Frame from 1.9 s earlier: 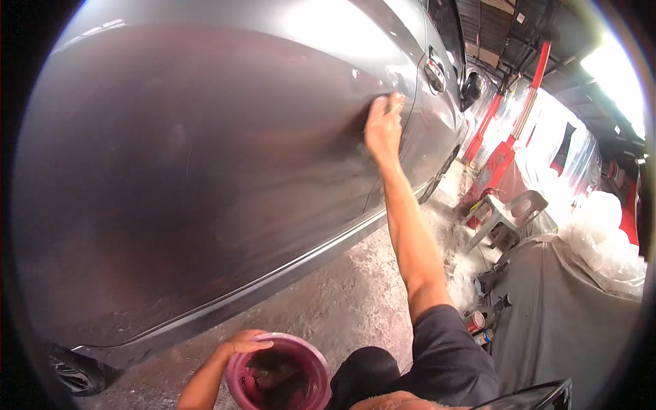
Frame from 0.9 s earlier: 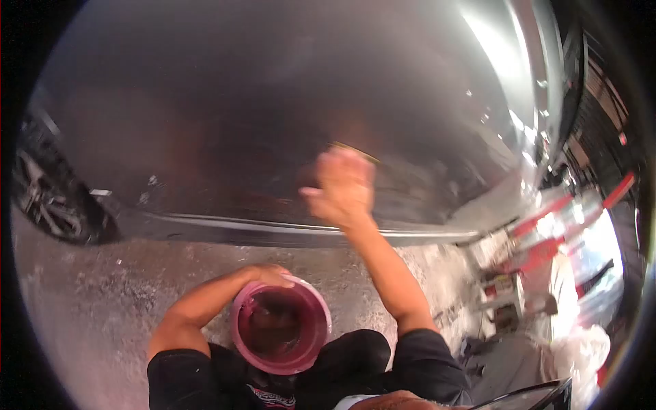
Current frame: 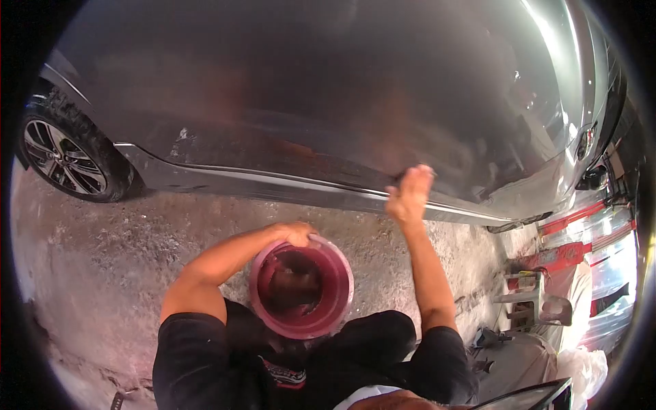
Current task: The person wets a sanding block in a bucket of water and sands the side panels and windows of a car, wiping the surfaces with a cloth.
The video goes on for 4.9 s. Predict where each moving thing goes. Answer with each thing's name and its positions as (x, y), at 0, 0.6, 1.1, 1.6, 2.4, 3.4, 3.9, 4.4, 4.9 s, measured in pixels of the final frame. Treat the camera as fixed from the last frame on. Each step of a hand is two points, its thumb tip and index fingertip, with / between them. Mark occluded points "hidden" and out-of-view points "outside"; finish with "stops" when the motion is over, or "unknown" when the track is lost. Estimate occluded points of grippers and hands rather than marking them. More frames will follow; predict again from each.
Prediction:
sandpaper-wrapped sanding block: (415, 178) (382, 228) (353, 231) (305, 278) (367, 145) (297, 134) (275, 138) (396, 164) (211, 110)
left hand: (322, 247)/(317, 238) (351, 238)/(344, 220) (347, 245)/(361, 216) (305, 291)/(318, 283) (348, 165)/(382, 151) (283, 156)/(315, 135) (261, 152)/(294, 129) (385, 168)/(417, 153) (231, 133)/(228, 96)
right hand: (389, 184)/(413, 166) (397, 216)/(394, 212) (351, 232)/(351, 225) (332, 240)/(328, 235) (301, 229)/(300, 229) (278, 240)/(284, 238) (282, 237)/(286, 236) (281, 241)/(284, 233) (274, 240)/(278, 231)

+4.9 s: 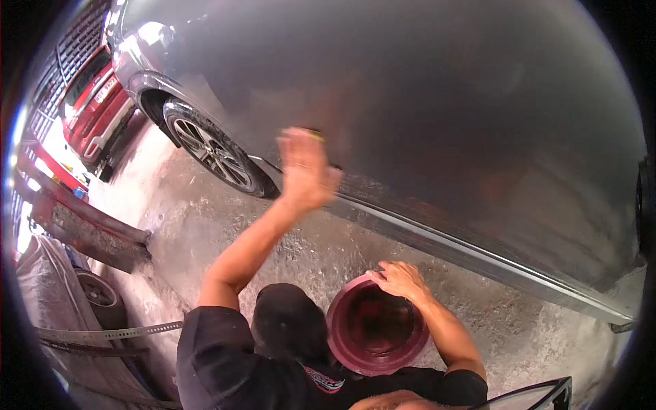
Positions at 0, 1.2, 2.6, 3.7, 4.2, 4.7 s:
pink plastic bucket: (377, 324) (375, 321) (370, 322) (379, 327) (383, 331) (410, 327)
sandpaper-wrapped sanding block: (306, 143) (334, 155) (417, 207) (278, 73) (534, 269) (405, 309)
left hand: (333, 164)/(311, 134) (326, 181)/(340, 148) (401, 203)/(432, 201) (338, 84)/(279, 55) (523, 289)/(548, 258) (405, 310)/(404, 301)
right hand: (371, 272)/(383, 266) (367, 269)/(379, 261) (373, 267)/(384, 262) (376, 268)/(386, 271) (384, 286)/(397, 273) (445, 310)/(463, 312)

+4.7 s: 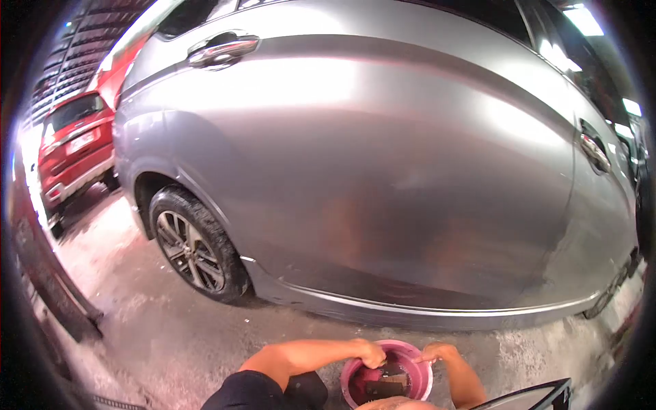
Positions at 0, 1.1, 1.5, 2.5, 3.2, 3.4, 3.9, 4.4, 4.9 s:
sandpaper-wrapped sanding block: (377, 367) (381, 377) (368, 338) (289, 94) (328, 107) (291, 103) (307, 98) (362, 105) (318, 97)
left hand: (378, 366)/(374, 362) (380, 377)/(393, 370) (381, 377)/(389, 366) (324, 85)/(293, 80) (344, 104)/(316, 86) (323, 96)/(291, 91) (339, 90)/(305, 82) (381, 107)/(350, 82) (343, 92)/(309, 85)
right hand: (410, 359)/(426, 360) (387, 334)/(393, 343) (385, 341)/(392, 343) (399, 358)/(404, 338) (400, 348)/(412, 331) (402, 348)/(413, 332) unknown

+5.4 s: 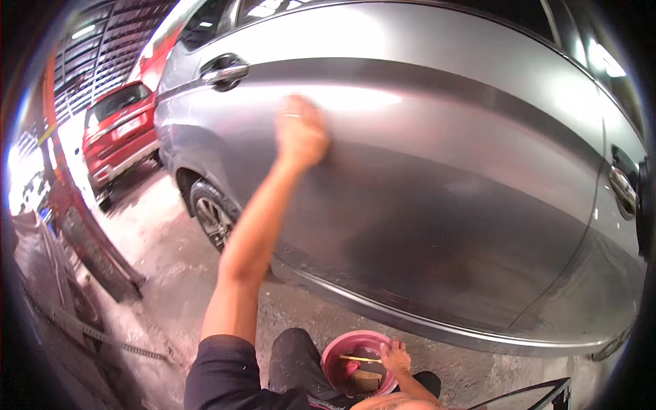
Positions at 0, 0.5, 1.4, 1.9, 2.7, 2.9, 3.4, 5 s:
pink plastic bucket: (360, 365) (362, 366) (358, 361) (357, 356) (347, 355) (347, 357) (353, 364) hidden
sandpaper-wrapped sanding block: (298, 112) (482, 130) (427, 240) (364, 359) hidden hidden hidden (362, 355)
left hand: (327, 113)/(302, 95) (483, 155)/(475, 114) (438, 262)/(436, 231) (368, 353)/(365, 349) (357, 374)/(357, 372) (357, 373)/(359, 370) (358, 371)/(356, 370) (361, 346)/(364, 346)
right hand: (382, 344)/(396, 336) (384, 345)/(396, 340) (386, 343)/(401, 336) (385, 365)/(409, 355) stops

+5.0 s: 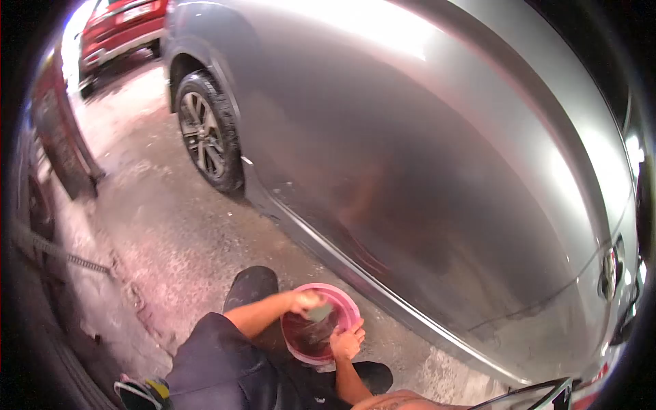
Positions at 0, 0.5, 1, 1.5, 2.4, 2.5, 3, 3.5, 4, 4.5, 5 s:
pink plastic bucket: hidden (327, 323) (316, 319) (321, 301) stops
sandpaper-wrapped sanding block: (319, 312) (382, 131) (330, 33) (431, 46) (247, 1) outside outside (279, 3) outside outside outside
left hand: (322, 302)/(322, 302) (412, 156)/(393, 130) (360, 26)/(328, 12) (451, 72)/(449, 32) outside outside outside outside outside outside outside

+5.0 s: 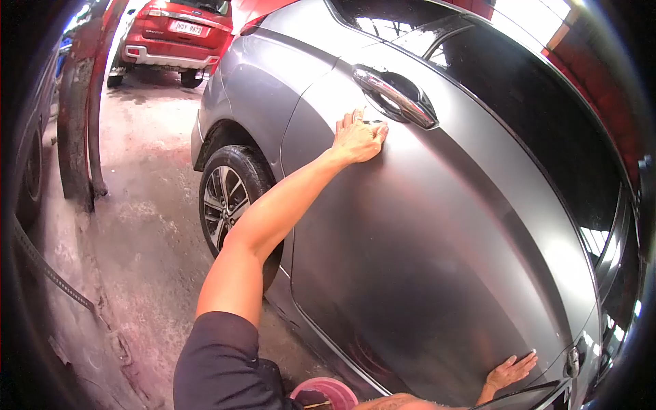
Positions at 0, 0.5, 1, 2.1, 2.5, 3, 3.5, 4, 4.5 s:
sandpaper-wrapped sanding block: (366, 126) (349, 111) (340, 106) (350, 99) (356, 105) (353, 101) (352, 100) (347, 104) (350, 98)
left hand: (379, 123)/(372, 117) (342, 105)/(343, 94) (347, 92)/(334, 92) (362, 87)/(340, 91) (359, 92)/(344, 93) (360, 90)/(342, 88) (359, 90)/(341, 88) (360, 90)/(345, 91) (359, 86)/(348, 88)

